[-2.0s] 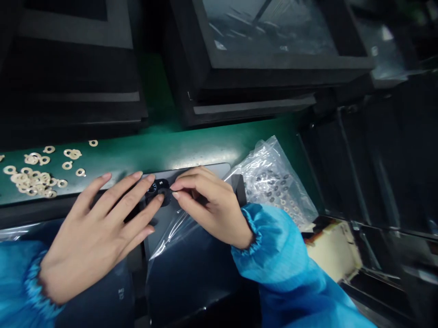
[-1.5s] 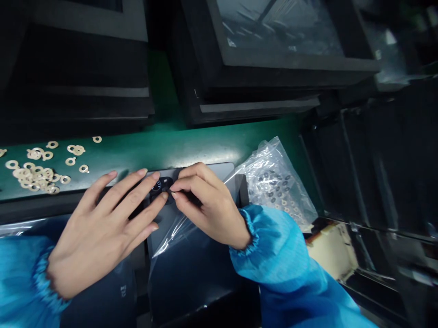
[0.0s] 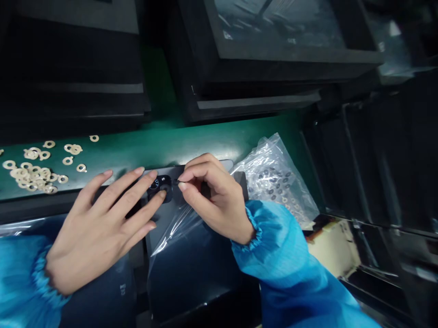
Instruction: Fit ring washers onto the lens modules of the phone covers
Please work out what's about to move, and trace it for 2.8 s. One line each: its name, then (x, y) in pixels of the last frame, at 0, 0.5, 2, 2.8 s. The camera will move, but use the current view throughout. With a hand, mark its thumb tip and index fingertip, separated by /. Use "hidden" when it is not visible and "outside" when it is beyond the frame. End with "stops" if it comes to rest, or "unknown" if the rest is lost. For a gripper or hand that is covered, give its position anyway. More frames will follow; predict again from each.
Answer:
left hand: (154, 220)/(165, 191) (140, 235)/(158, 203) (142, 226)/(154, 201) (142, 228)/(155, 202)
right hand: (183, 184)/(181, 185) (178, 192)/(174, 195) (165, 197)/(160, 203) (171, 193)/(167, 196)

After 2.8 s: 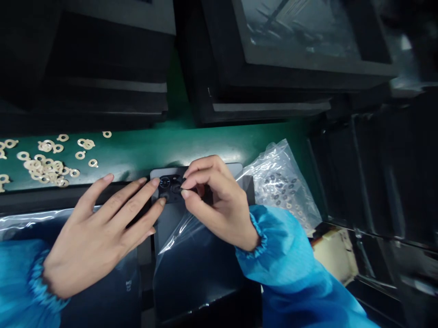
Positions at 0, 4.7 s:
left hand: (153, 225)/(165, 200) outside

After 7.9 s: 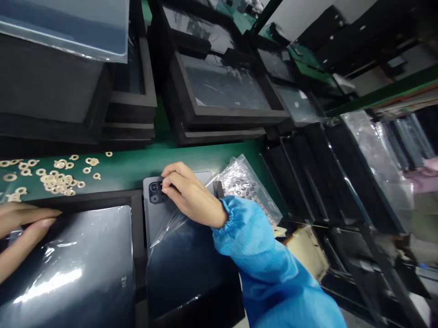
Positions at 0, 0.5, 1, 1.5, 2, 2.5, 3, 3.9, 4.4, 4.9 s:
right hand: (167, 187)/(166, 194) (169, 189)/(162, 190) (153, 221)/(127, 213) outside outside unknown

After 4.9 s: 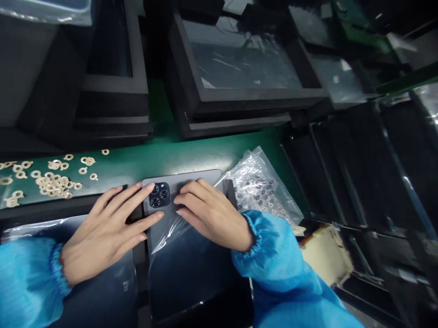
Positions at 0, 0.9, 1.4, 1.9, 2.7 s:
grey tablet cover with peeled film: (192, 246) outside hidden hidden outside
right hand: (179, 208)/(174, 203) outside unknown

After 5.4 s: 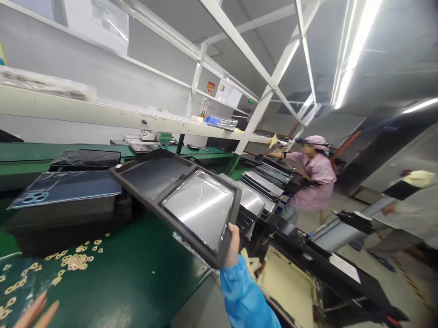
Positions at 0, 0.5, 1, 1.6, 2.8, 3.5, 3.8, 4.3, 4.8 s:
black two-slot foam tray: hidden (169, 174) (169, 184) stops

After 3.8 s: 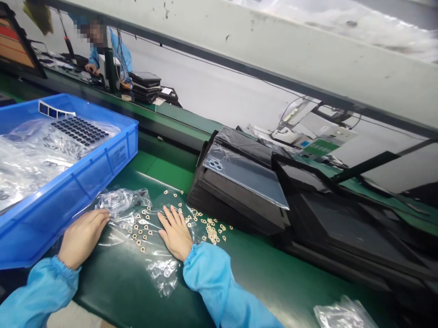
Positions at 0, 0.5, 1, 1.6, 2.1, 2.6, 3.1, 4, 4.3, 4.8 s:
small crumpled clear bag: (125, 200) (125, 200) (125, 200) (130, 181) (120, 177) stops
clear plastic wrapper: (109, 228) (106, 229) (105, 231) (101, 219) (107, 203) (134, 221) (176, 249) (189, 225) (201, 233) (201, 233)
clear plastic backing sheet: (156, 248) (158, 251) (156, 255) (156, 255) (142, 255) (148, 250) (158, 256) (147, 238) (147, 250) (151, 253)
left hand: (109, 221)/(110, 217) (105, 223)/(106, 219) (101, 227)/(103, 221) (111, 243)/(107, 213) (103, 219)/(106, 207) unknown
right hand: (159, 231)/(157, 214) (169, 232)/(162, 218) (169, 219)/(167, 213) (140, 182)/(141, 183) (136, 246)/(141, 216) (138, 248)/(142, 219) (181, 283)/(175, 246) (190, 257)/(191, 230) (184, 316)/(177, 300) (188, 279)/(181, 275)

